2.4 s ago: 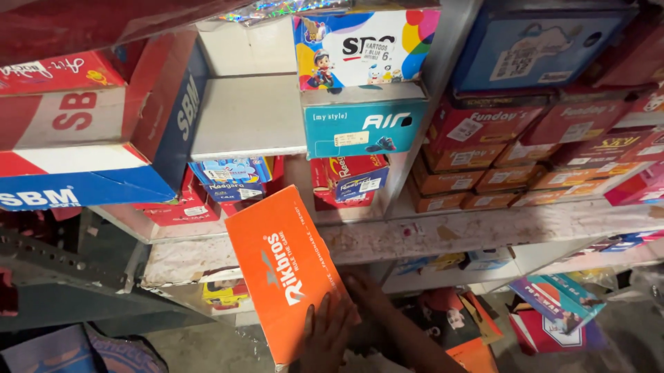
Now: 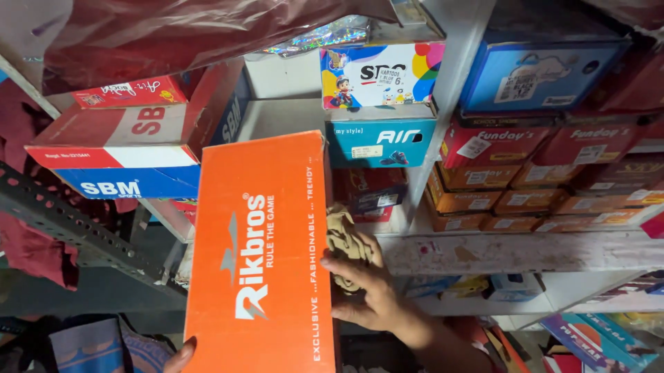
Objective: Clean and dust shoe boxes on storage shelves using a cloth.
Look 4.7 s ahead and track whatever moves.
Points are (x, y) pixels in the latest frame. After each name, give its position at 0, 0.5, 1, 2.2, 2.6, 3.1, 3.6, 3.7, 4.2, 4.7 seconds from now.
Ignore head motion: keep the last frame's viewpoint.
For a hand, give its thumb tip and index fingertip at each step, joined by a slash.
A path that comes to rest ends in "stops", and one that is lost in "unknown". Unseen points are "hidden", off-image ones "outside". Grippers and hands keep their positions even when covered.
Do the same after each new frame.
orange Rikbros shoe box: (259, 259) (242, 235) (242, 201) (260, 117) stops
tan dusting cloth: (348, 243) (338, 202) (326, 148) (341, 195) (414, 255) (422, 254) (423, 254) (422, 253) (424, 254) (394, 251)
small red Reegard shoe box: (371, 191) (371, 191) (371, 191) (371, 191) (371, 191) (371, 191) (379, 173) (376, 173) (346, 237) (332, 267)
right hand: (332, 309)/(326, 260) (324, 247)/(313, 217) (324, 202)/(309, 165) (324, 222)/(333, 190) (407, 275)/(410, 252) (411, 272)/(413, 253) (408, 275)/(412, 253) (408, 277)/(413, 254) (411, 278)/(410, 257) (390, 266)/(389, 251)

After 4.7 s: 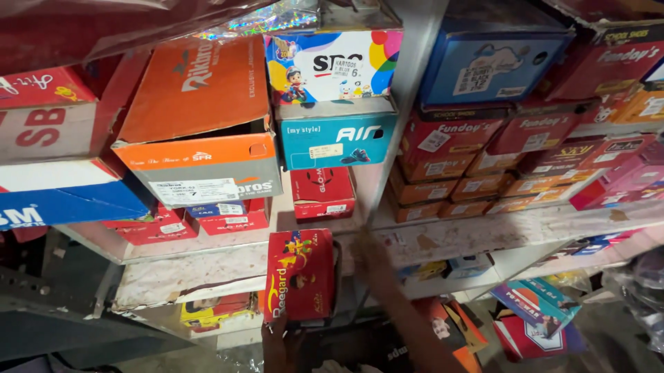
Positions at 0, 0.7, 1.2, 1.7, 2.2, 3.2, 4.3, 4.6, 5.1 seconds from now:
tan dusting cloth: (361, 245) (286, 245) (292, 224) (278, 284) (318, 273) (358, 273) (261, 301) (305, 212) (385, 238)
small red Reegard shoe box: (300, 276) (295, 277) (297, 278) (295, 274) (292, 280) (286, 281) (297, 273) (291, 289) (318, 218)
left hand: (284, 313)/(279, 309) (284, 308)/(274, 304) (286, 306)/(278, 301) (278, 310)/(279, 305) (269, 314)/(298, 304) (284, 304)/(242, 301) (281, 314)/(265, 300) (302, 313)/(246, 294) (286, 249)/(282, 242)
right hand: (358, 260)/(355, 245) (292, 259)/(279, 249) (283, 229)/(280, 226) (288, 317)/(275, 300) (315, 299)/(318, 270) (351, 293)/(353, 271) (264, 317)/(256, 302) (300, 219)/(297, 218) (391, 253)/(382, 238)

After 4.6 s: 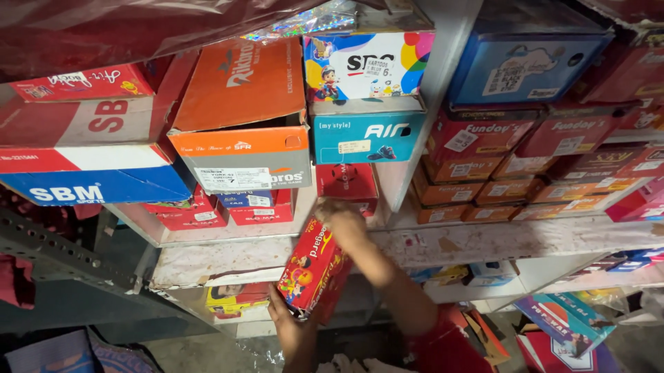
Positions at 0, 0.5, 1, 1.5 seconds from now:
tan dusting cloth: (327, 210) (404, 241) (403, 243) (390, 244)
small red Reegard shoe box: (314, 269) (327, 213) (342, 192) (332, 189)
left hand: (320, 306)/(268, 284) (307, 244)/(303, 237) (330, 183)/(306, 200) (333, 187)/(296, 201)
right hand: (321, 217)/(318, 216) (409, 257)/(401, 241) (394, 264)/(401, 239) (381, 265)/(389, 240)

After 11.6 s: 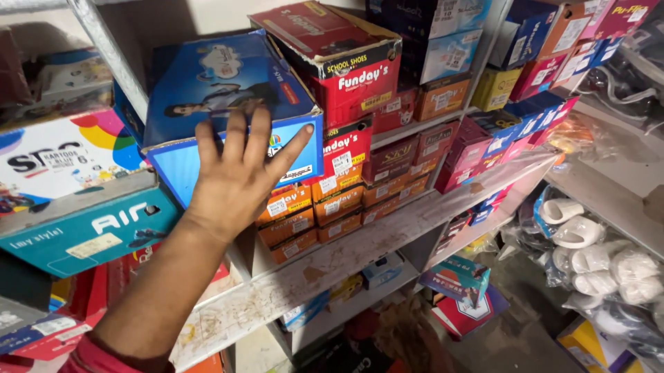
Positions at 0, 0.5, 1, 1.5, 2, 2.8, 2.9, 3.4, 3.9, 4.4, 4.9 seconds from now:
tan dusting cloth: hidden hidden hidden hidden hidden (319, 258) (318, 254) (302, 273) (332, 316) (334, 244) (317, 273)
blue school shoe box: (228, 109) (266, 253) (310, 353) (323, 300) (331, 296) (338, 305) (337, 307) (335, 307) (335, 300) stops
left hand: (265, 166)/(308, 125) outside outside (349, 371)/(361, 350) (305, 340)/(307, 329) (317, 341)/(308, 340) (317, 346)/(311, 339) (312, 345)/(313, 334) (308, 342)/(313, 331) stops

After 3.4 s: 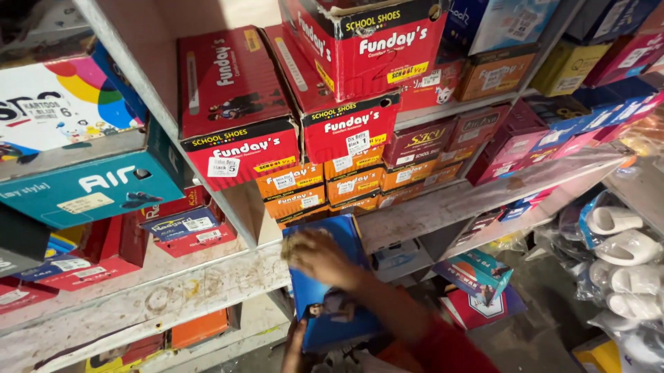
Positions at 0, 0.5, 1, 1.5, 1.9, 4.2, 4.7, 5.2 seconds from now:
tan dusting cloth: (297, 249) (320, 298) (335, 223) (311, 251) (296, 293) (286, 220) (308, 236) (329, 252)
blue school shoe box: (332, 285) (333, 278) (334, 278) (333, 279) (332, 276) hidden (328, 275) (312, 279)
right hand: (292, 263)/(289, 254) (326, 317)/(317, 311) (334, 239)/(329, 229) (310, 269)/(304, 258) (308, 306)/(298, 293) (291, 243)/(287, 223) (367, 277)/(365, 259) (354, 282)/(340, 285)

